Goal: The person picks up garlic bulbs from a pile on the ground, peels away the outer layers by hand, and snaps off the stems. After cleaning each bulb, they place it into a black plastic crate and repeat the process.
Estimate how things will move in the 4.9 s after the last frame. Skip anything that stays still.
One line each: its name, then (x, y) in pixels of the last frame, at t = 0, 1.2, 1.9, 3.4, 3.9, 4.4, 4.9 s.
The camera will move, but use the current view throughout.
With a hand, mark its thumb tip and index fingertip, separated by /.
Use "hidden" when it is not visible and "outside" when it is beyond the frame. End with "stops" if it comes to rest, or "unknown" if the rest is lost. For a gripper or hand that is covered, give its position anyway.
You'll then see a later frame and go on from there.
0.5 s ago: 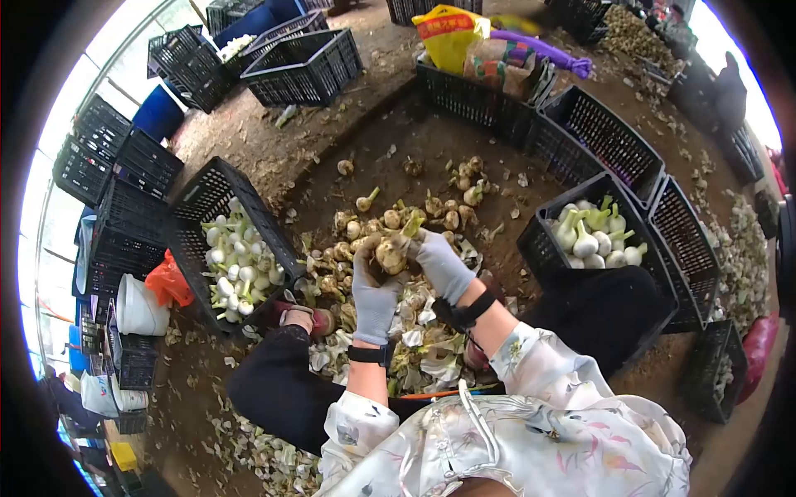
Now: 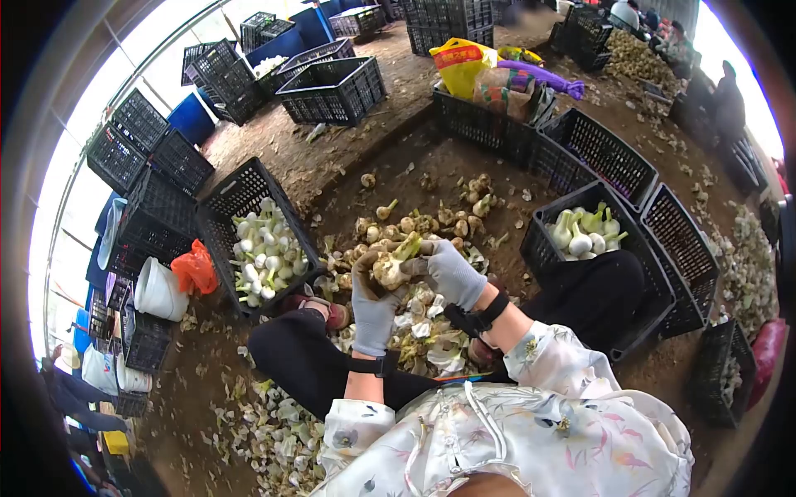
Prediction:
large garlic bulb with thick stem: (391, 270) (371, 304) (367, 290) (414, 264) hidden hidden hidden
garlic bulb with slender green stem: hidden hidden hidden hidden (386, 244) (372, 260) (380, 274)
left hand: (410, 286)/(379, 253) (402, 317)/(354, 270) (352, 289)/(353, 277) (418, 267)/(395, 246) (374, 282)/(362, 281) (374, 264)/(360, 253) (397, 288)/(375, 264)
right hand: (403, 261)/(395, 255) (393, 293)/(391, 284) (404, 275)/(408, 269) (422, 272)/(418, 257) (391, 249)/(383, 235) (382, 258)/(379, 247) (391, 269)/(386, 260)

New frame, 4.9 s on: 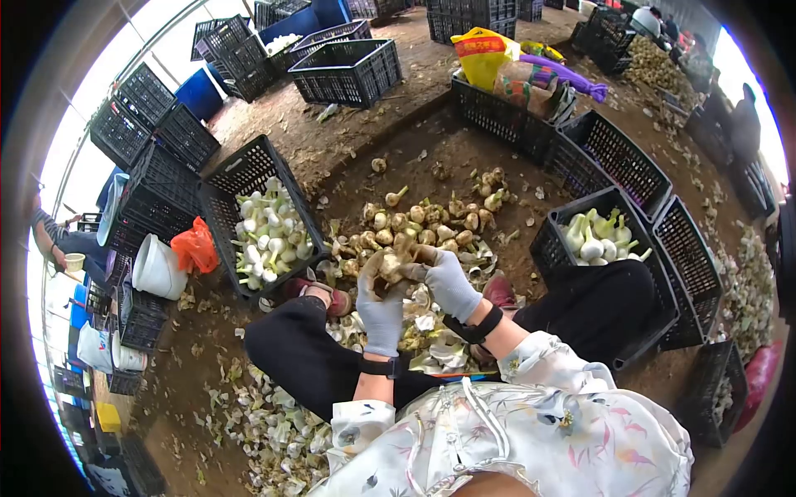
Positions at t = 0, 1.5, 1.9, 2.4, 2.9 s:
garlic bulb with slender green stem: (392, 267) (402, 290) (403, 277) (399, 272) (439, 211)
left hand: (408, 282)/(386, 255) (421, 298)/(398, 251) (415, 289)/(392, 261) (384, 282)/(375, 246) (405, 205)/(424, 175)
right hand: (404, 262)/(398, 253) (424, 280)/(417, 265) (425, 270)/(428, 262) (439, 268)/(439, 256) (507, 218)/(505, 215)

